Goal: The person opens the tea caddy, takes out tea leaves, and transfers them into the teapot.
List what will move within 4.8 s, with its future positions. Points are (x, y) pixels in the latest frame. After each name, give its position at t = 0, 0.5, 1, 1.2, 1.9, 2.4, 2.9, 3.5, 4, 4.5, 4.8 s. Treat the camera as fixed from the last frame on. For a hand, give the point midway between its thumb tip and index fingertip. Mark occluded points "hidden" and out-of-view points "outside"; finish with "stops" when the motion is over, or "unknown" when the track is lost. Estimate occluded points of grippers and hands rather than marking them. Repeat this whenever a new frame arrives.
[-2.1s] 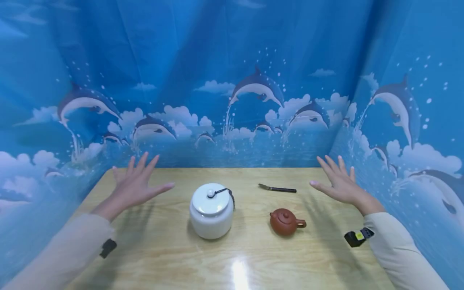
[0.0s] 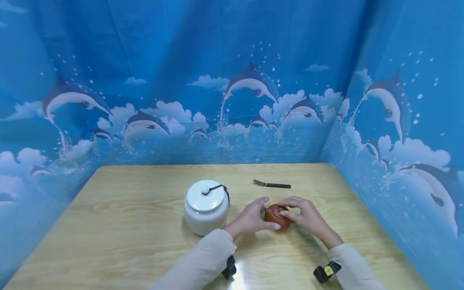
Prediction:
small reddish-brown clay teapot lid: (279, 210) (279, 210) (279, 210) (282, 209) (293, 205) (303, 208) (308, 211) stops
left hand: (274, 211) (276, 213) (276, 213) (276, 213) (276, 214) (276, 213) (276, 213) (276, 213) (275, 212) (273, 196) (270, 187)
right hand: (279, 209) (278, 210) (279, 210) (280, 208) (292, 203) (303, 207) (308, 210) (307, 210) (307, 210) (302, 201) (293, 196)

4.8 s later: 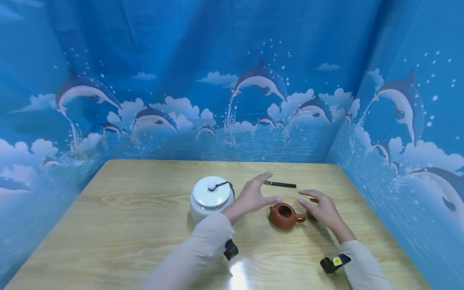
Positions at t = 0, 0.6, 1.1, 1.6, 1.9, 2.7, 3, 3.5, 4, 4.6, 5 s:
left hand: (277, 186) (252, 166) (222, 169) (203, 182) (198, 192) (200, 198) stops
right hand: (299, 197) (276, 188) (251, 181) (230, 180) (219, 182) (209, 187) stops

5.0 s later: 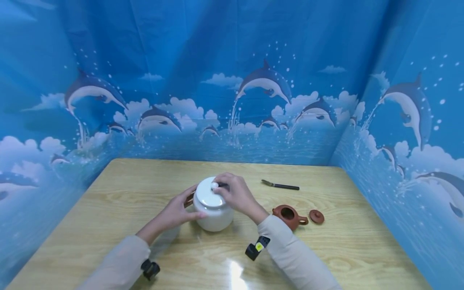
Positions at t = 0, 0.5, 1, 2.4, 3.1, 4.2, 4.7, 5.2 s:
white tea caddy lid with dark tassel: (214, 191) (214, 191) (214, 191) (217, 184) (239, 198) (248, 234) (242, 246) (240, 247)
right hand: (212, 187) (212, 187) (212, 187) (215, 179) (237, 194) (244, 231) (237, 243) (235, 245)

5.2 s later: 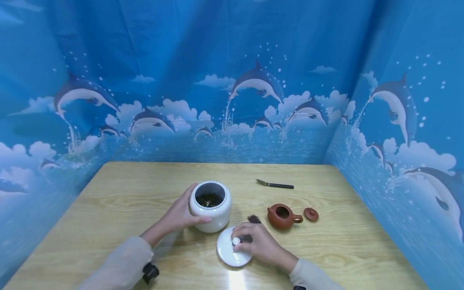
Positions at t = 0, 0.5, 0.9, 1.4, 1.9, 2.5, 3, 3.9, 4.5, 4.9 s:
right hand: (231, 245) (231, 245) (233, 236) (261, 197) (281, 180) (288, 183) (285, 186) (286, 187) (285, 183) (287, 177)

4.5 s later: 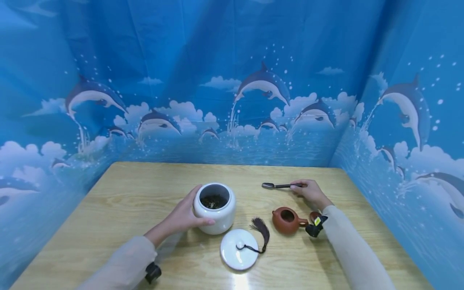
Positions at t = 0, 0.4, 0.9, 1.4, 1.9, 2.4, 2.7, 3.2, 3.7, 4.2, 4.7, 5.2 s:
dark long-handled tea scoop: (283, 185) (283, 182) (277, 175) (266, 174) (258, 176) (239, 183) (231, 184) (225, 188) (225, 188) (225, 188) (225, 191) (229, 190)
right hand: (290, 186) (293, 180) (287, 173) (275, 170) (264, 172) (244, 178) (236, 181) (226, 187) (224, 186) (224, 186) (223, 190) (222, 194)

